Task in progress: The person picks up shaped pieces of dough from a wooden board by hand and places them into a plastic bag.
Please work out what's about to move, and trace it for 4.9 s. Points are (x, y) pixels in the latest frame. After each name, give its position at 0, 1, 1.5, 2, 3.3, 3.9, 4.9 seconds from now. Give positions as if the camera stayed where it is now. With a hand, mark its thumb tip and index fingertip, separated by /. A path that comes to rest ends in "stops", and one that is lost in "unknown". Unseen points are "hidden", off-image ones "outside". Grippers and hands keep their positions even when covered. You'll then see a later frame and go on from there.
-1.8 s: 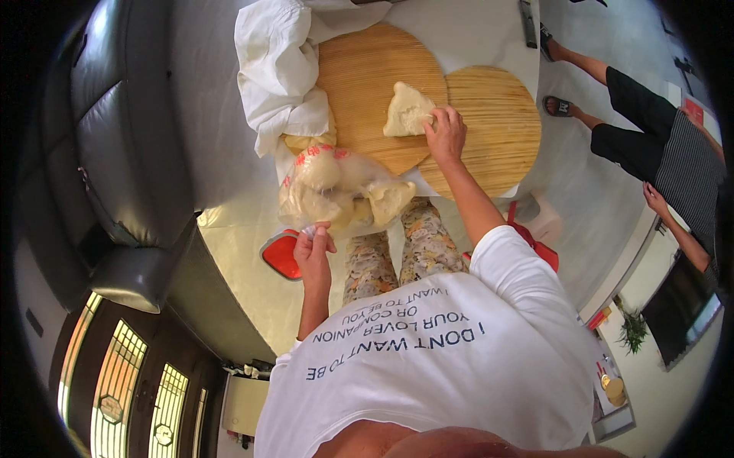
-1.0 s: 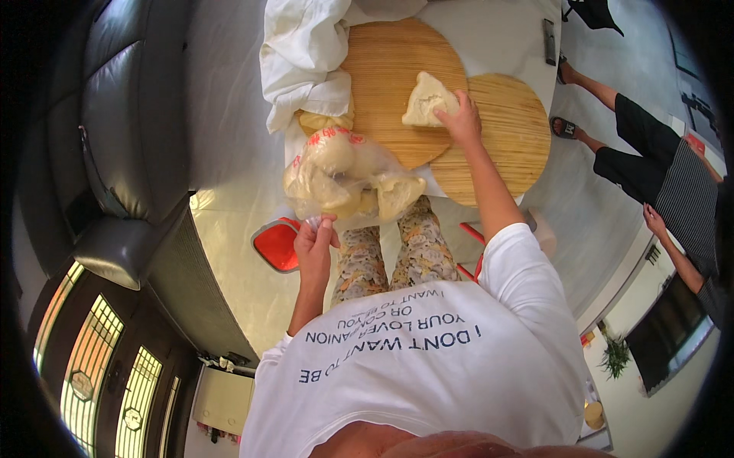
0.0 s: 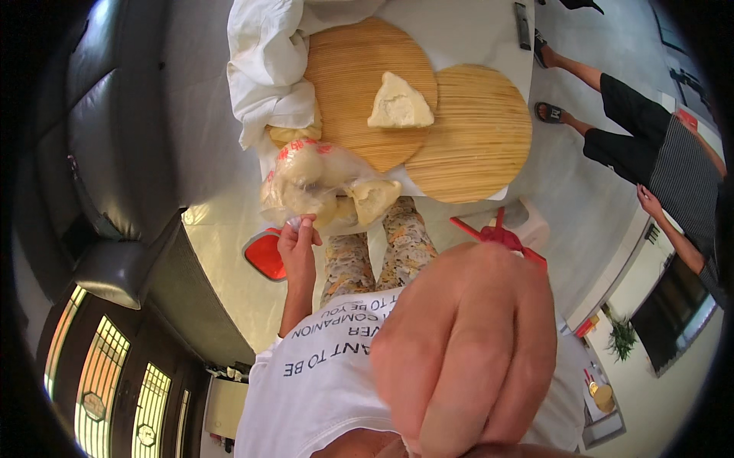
clear plastic bag of buns with red print: (321, 187) (304, 199) (304, 201) (309, 193) (339, 161) (341, 165) (344, 165)
triangular dough bun: (398, 104) (382, 120) (376, 221) (358, 160) (341, 147) (354, 141) (357, 134)
triangular dough bun: (374, 198) (348, 208) hidden hidden (384, 165) (395, 161) (395, 159)
triangular dough bun: (304, 202) (304, 218) (311, 218) (314, 212) hidden hidden hidden
left hand: (307, 220)/(313, 219) (282, 257)/(289, 234) (288, 258)/(305, 224) (284, 233)/(304, 203) (336, 204)/(346, 182) (327, 211)/(335, 195) (320, 209)/(326, 194)
right hand: (508, 401)/(487, 414) (394, 115)/(404, 105) (389, 201)/(377, 194) (375, 145)/(372, 130) (360, 179)/(366, 157) (373, 179)/(374, 177) (422, 102)/(423, 104)

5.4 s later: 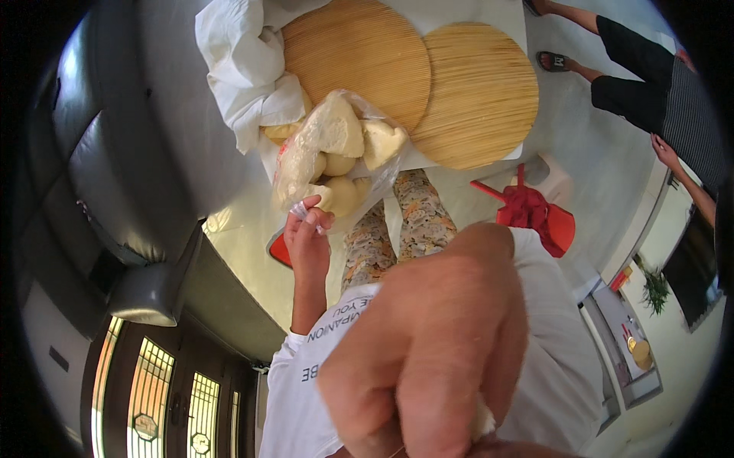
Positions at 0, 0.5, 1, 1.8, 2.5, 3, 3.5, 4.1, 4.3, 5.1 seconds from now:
clear plastic bag of buns with red print: (333, 158) (323, 169) (315, 172) (294, 191) (324, 171) (322, 178) (316, 181) (342, 177) (362, 140) (343, 155)
triangular dough bun: (335, 127) (326, 136) (326, 129) (338, 169) (309, 175) (311, 173) (325, 167) (315, 161) (330, 115) (327, 122)
triangular dough bun: (382, 142) (373, 150) (373, 152) (343, 162) (349, 172) (356, 168) (373, 173) (365, 131) (370, 87) (359, 98)
triangular dough bun: hidden (320, 205) (311, 212) (295, 212) (279, 213) (283, 212) (297, 201) (310, 210) (327, 175) hidden
white cloth: (248, 69) (248, 69) (248, 69) (248, 69) (248, 69) (248, 69) (248, 69) (248, 69) (248, 69) (283, 40)
left hand: (313, 215)/(317, 198) (307, 230)/(312, 210) (294, 244)/(295, 225) (280, 236)/(283, 209) (254, 244)/(261, 215) (263, 241)/(271, 213) (298, 257)/(310, 220) (309, 339)/(324, 298) (326, 306)/(346, 265) (382, 261)/(395, 239)
right hand: (496, 434)/outside outside (324, 181)/(322, 145) (355, 166)/(347, 154) (404, 119)/(408, 116) (398, 129)/(395, 133) (404, 118)/(408, 93) (445, 131)/(448, 138) (441, 81)/(443, 85) outside

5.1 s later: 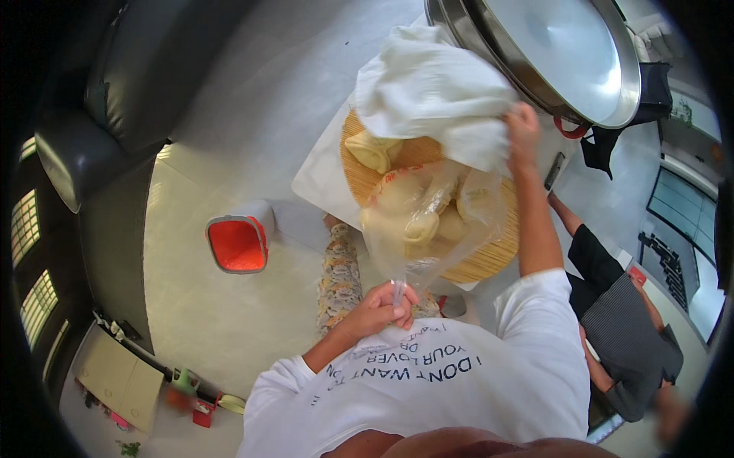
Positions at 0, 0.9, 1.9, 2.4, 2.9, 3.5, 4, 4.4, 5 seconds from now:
clear plastic bag of buns with red print: (430, 218) (423, 216) (445, 216) (444, 214) (438, 205) (450, 241) (441, 394) (406, 405) (387, 388)
triangular dough bun: (442, 189) hidden (456, 189) (452, 193) (445, 182) (459, 288) (460, 402) (418, 404) (397, 392)
triangular dough bun: (479, 198) (471, 183) (488, 196) (487, 191) (454, 171) (476, 232) (459, 413) (415, 413) (404, 404)
triangular dough bun: (374, 150) (369, 146) (422, 223) (447, 231) (440, 228) (456, 267) outside (407, 439) (371, 426)
triangular dough bun: hidden hidden hidden (408, 245) (401, 240) (404, 253) (406, 408) (394, 398) hidden
white cloth: (436, 97) (496, 134) stops
left hand: (404, 312)/(416, 301) (429, 311)/(438, 302) (402, 307)/(415, 279) (391, 292)/(404, 262) (386, 276)/(395, 256) (371, 259)/(388, 256) (400, 415)/(438, 382) (402, 401)/(411, 383) (384, 372)/(396, 364)
right hand: (505, 114)/(507, 117) (369, 163)/(368, 129) (407, 244)/(427, 208) (445, 208)/(458, 190) (435, 182)/(438, 178) (511, 241)/(508, 240) (492, 395)/(490, 392) (419, 418)/(418, 415) (445, 400)/(442, 395)

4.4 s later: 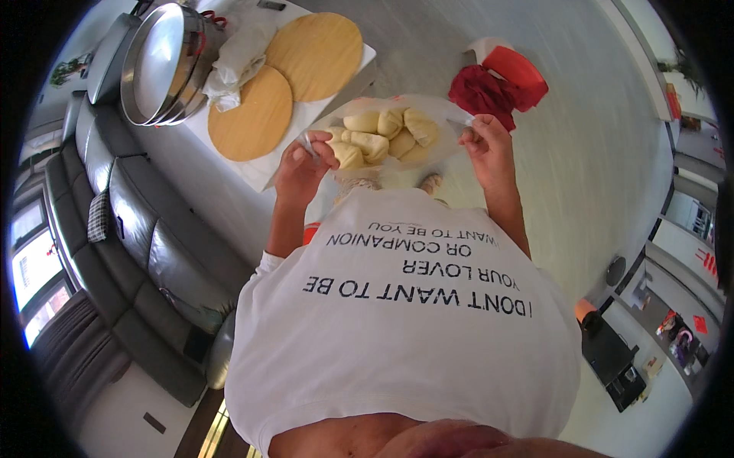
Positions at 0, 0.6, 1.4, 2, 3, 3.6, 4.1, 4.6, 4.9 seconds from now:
clear plastic bag of buns with red print: (384, 137) (386, 156) (258, 123) (240, 129) (246, 112) stops
triangular dough bun: (391, 121) (381, 146) (241, 120) (233, 116) (238, 109) (239, 110) (239, 106) (235, 105) (231, 107)
triangular dough bun: (421, 126) (412, 138) (257, 107) (251, 99) hidden (256, 93) (258, 92) (252, 90) (250, 92)
triangular dough bun: (368, 145) (375, 173) (250, 141) (292, 152) (290, 106) (299, 63) (320, 44) (325, 72) (295, 61)
triangular dough bun: (344, 153) hidden hidden (233, 159) hidden hidden (237, 142) stops
left hand: (296, 151)/(327, 134) (313, 161)/(335, 146) (228, 163)/(238, 149) (231, 181)/(243, 165) (228, 151)/(241, 138) (232, 155)/(243, 140) stops
right hand: (480, 121)/(474, 121) (436, 82)/(434, 86) (296, 64)/(296, 60) (293, 153)/(286, 144) (294, 89)/(290, 91) (314, 41)/(297, 54) (319, 40)/(329, 34) (322, 67)/(327, 65) (295, 42)/(292, 38)

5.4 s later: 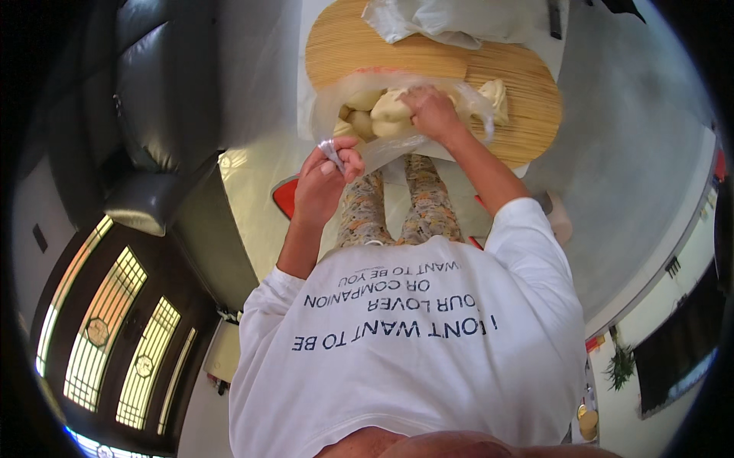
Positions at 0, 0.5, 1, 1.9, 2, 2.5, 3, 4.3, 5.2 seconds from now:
clear plastic bag of buns with red print: (396, 117) (408, 117) (404, 116) (394, 117) (391, 119) (381, 120) (389, 126) (398, 128) (384, 124)
triangular dough bun: (395, 106) (491, 134) (521, 92) stops
triangular dough bun: (445, 109) (453, 110) (453, 106) (424, 112) (423, 115) (392, 167) (505, 72) hidden hidden
triangular dough bun: (346, 132) (353, 129) (355, 132) (347, 132) (346, 133) (347, 133) (348, 127) (369, 141) (341, 145)
left hand: (328, 162)/(355, 138) (327, 153)/(357, 131) (322, 163)/(347, 139) (308, 163)/(338, 136) (301, 156)/(333, 128) (278, 157)/(318, 127) (279, 155)/(321, 123) (292, 155)/(340, 124) (292, 154)/(338, 124)
right hand: (416, 111)/(404, 101) (503, 161)/(508, 142) (535, 103)/(525, 98) (427, 104)/(426, 93) (426, 105)/(420, 94) (419, 179)/(407, 138) (504, 78)/(512, 59) (489, 103)/(505, 94) (349, 154)/(347, 138)

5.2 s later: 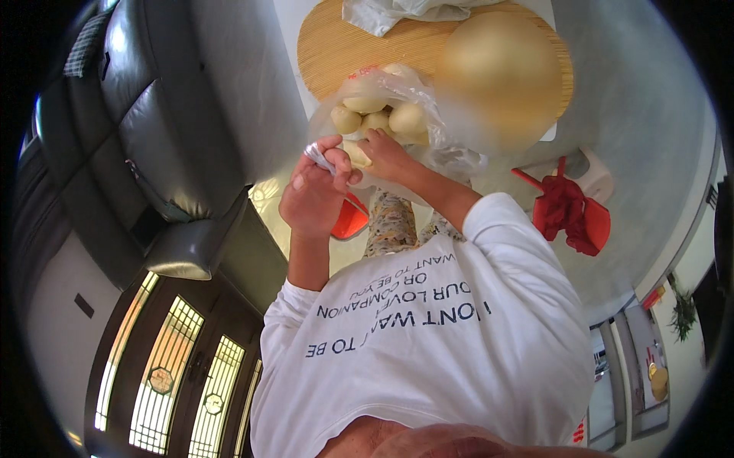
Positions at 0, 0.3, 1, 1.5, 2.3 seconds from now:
clear plastic bag of buns with red print: (384, 124) (396, 125) (391, 136) (440, 265) (529, 332)
triangular dough bun: (359, 155) (513, 112) (525, 114) (525, 114) hidden
left hand: (300, 180)/(339, 137) (292, 172)/(334, 128) (311, 153)/(347, 119) (299, 289)/(386, 253) (535, 336)/(527, 334)
right hand: (369, 161)/(362, 146) (540, 135)/(539, 115) (455, 124)/(461, 104) (528, 284)/(524, 273) (511, 337)/(517, 326)

